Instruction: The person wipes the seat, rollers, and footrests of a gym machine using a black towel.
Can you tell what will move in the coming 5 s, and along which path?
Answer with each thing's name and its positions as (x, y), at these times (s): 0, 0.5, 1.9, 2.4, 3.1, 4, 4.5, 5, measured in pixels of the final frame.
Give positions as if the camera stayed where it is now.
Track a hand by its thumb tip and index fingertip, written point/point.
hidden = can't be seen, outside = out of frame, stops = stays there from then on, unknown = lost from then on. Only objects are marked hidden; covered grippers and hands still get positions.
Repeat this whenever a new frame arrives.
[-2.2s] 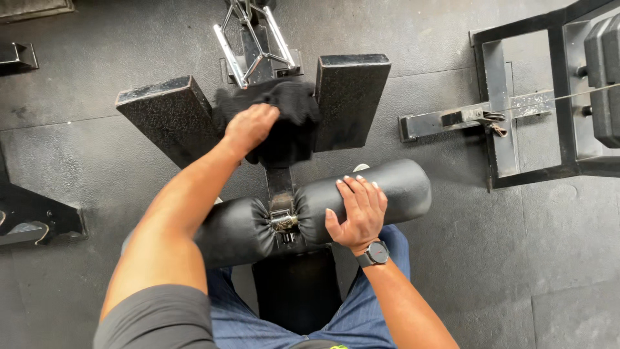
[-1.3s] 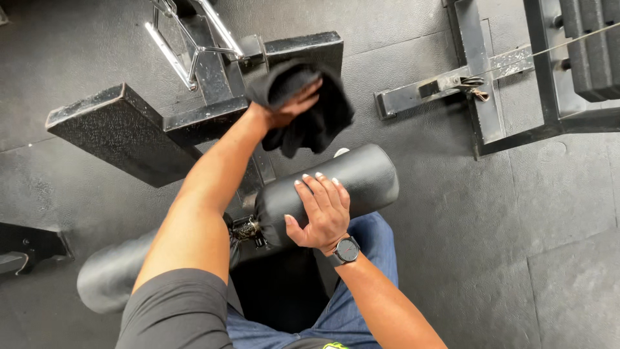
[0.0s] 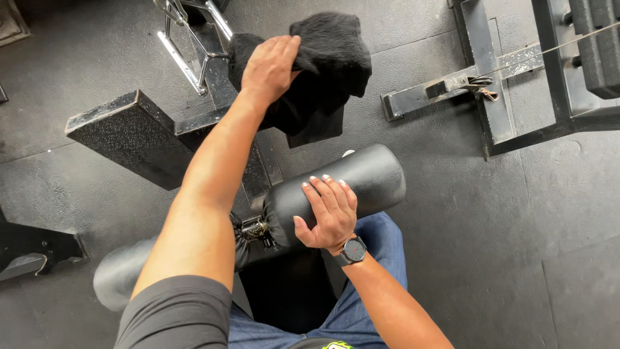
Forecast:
black towel: (312, 70) (307, 75) (308, 60) (320, 126) (327, 121) (317, 114) (246, 81) (105, 139)
left hand: (314, 72)/(304, 32) (327, 98)/(353, 75) (308, 80)/(333, 60) (353, 129)/(363, 107) (361, 73)/(360, 63) (330, 115)/(335, 95) (215, 82)/(236, 57) (162, 157)/(144, 110)

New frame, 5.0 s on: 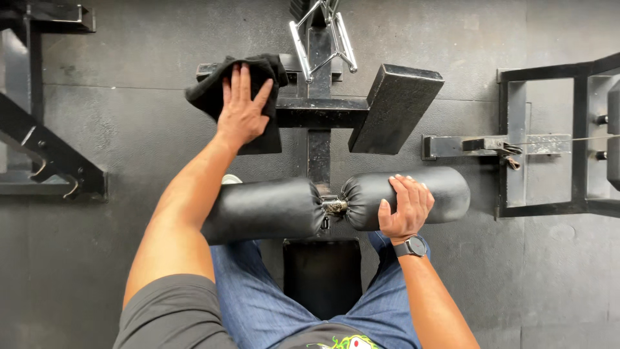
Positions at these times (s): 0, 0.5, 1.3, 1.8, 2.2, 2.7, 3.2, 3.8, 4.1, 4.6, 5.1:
black towel: (235, 89) (235, 92) (298, 103) (303, 115) (334, 103) (298, 110) (332, 180) (333, 181) (345, 114) (299, 120) (247, 92)
left hand: (269, 121)/(278, 77) (259, 78)/(257, 59) (334, 130)/(351, 110) (313, 133)/(327, 92) (371, 112)/(378, 88) (317, 113)/(319, 102) (326, 191)/(335, 178) (331, 182)/(347, 177) (355, 112)/(365, 109) (319, 107)/(320, 103) (273, 107)/(290, 90)
right hand: (385, 206)/(392, 185) (390, 207)/(398, 185) (391, 207)/(401, 181) (391, 208)/(401, 184) (390, 206)/(399, 182) (392, 206)/(401, 181) (393, 206)/(401, 181) (393, 205)/(400, 181) (397, 203)/(403, 181) stops

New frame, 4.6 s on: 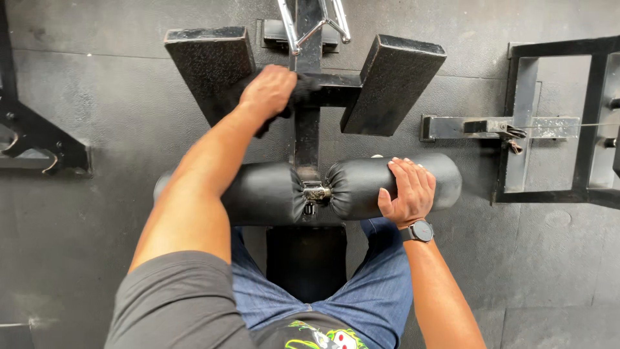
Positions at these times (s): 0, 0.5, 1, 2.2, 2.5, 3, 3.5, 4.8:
black towel: (279, 97) (217, 64) (225, 113) (198, 93) (187, 41) (240, 37) (256, 44) (313, 35)
chrome V-shaped cable handle: (313, 19) (313, 19) (313, 19) (313, 19) (313, 19) (313, 19) outside (336, 31)
left hand: (301, 82)/(302, 78) (248, 81)/(266, 62) (246, 152)/(262, 149) (159, 76)/(177, 84) (172, 17)/(143, 1) (244, 20)/outside (270, 42)/(245, 4) (332, 36)/outside
right hand: (381, 196)/(389, 170) (382, 197)/(389, 169) (383, 196)/(389, 169) (386, 194)/(393, 170) (384, 192)/(392, 167) (383, 181)/(392, 165) (301, 9)/outside (333, 48)/(331, 53)

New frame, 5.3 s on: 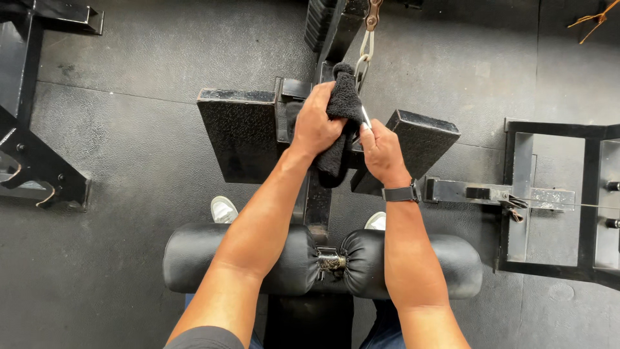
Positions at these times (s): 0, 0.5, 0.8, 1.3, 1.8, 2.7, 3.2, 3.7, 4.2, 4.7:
black towel: (337, 116) (330, 127) (334, 135) (312, 120) (327, 124) (347, 119) (325, 136) (317, 119) (344, 124) (345, 139)
chrome V-shaped cable handle: (356, 109) (349, 105) (341, 101) (343, 118) (349, 106) (367, 102) (359, 123) (350, 126) (361, 126) (354, 111)
left hand: (354, 113)/(346, 77) (340, 112)/(330, 103) (343, 124)/(334, 115) (319, 112)/(299, 90) (337, 120)/(318, 101) (355, 124)/(343, 89) (345, 138)/(342, 117) (335, 112)/(326, 88) (346, 129)/(356, 98) (359, 155)/(366, 124)
right hand: (366, 127)/(362, 138) (347, 125)/(352, 134) (355, 125)/(358, 134) (363, 133)/(361, 145) (359, 126)/(361, 136) (349, 128)/(347, 124) (368, 133)/(362, 132) (370, 113)/(363, 136) (383, 110)/(367, 137) (386, 106)/(369, 126)

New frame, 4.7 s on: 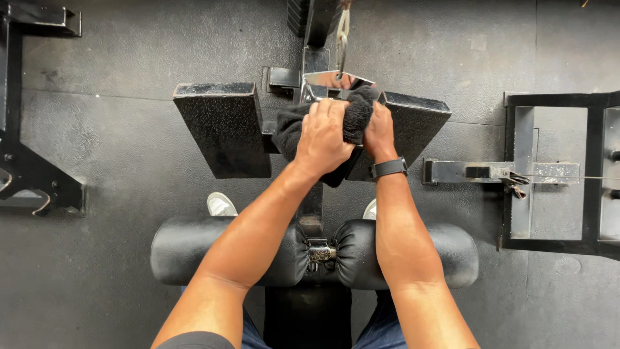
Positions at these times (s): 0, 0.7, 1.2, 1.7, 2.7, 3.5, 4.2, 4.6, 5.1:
black towel: (329, 128) (312, 123) (324, 156) (283, 95) (325, 100) (293, 129) (316, 119) (304, 124) (290, 88)
chrome V-shaped cable handle: (337, 97) (338, 103) (326, 110) (333, 115) (337, 115) (337, 104) (326, 88) (341, 95) (335, 103)
left hand: (346, 143)/(350, 110) (318, 104)/(323, 106) (328, 137)/(333, 144) (293, 95)/(270, 81) (337, 105)/(353, 85) (315, 126)/(311, 101) (337, 137)/(322, 101) (320, 135)/(316, 107) (312, 96)/(277, 71)
right hand: (370, 89)/(355, 112) (377, 89)/(364, 121) (365, 98)/(355, 129) (359, 100)/(355, 129) (348, 116)/(352, 131) (357, 98)/(359, 118) (336, 97)/(320, 97) (337, 98)/(337, 124) (352, 112)/(359, 124)

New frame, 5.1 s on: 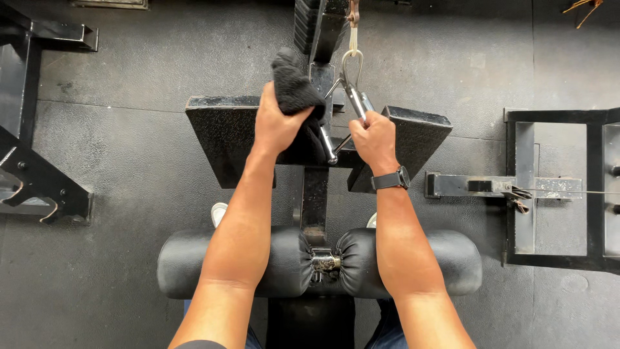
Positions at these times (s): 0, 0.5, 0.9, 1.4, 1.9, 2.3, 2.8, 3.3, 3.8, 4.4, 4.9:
black towel: (298, 102) (306, 128) (317, 146) (307, 168) (303, 117) (307, 112) (307, 113) (314, 115) (318, 118) (216, 292) (209, 263)
chrome V-shaped cable handle: (341, 116) (337, 131) (344, 115) (335, 109) (330, 93) (327, 77) (327, 71) (319, 72) (326, 87) (339, 202) (339, 202)
left hand: (319, 110)/(287, 86) (323, 131)/(296, 119) (334, 139)/(308, 130) (332, 157)/(316, 155) (316, 117)/(291, 107) (319, 116)/(294, 106) (319, 116)/(294, 105) (328, 127)/(305, 101) (335, 121)/(318, 86) (263, 285)/(238, 266) (250, 243)/(223, 226)
right hand: (357, 125)/(363, 137) (352, 132)/(360, 145) (351, 126)/(359, 141) (350, 120)/(358, 137) (328, 109)/(341, 126) (323, 103)/(331, 111) (328, 104)/(334, 85) (480, 171)/(475, 149) (409, 256)/(411, 240) (410, 268)/(414, 255) (411, 271)/(415, 259)

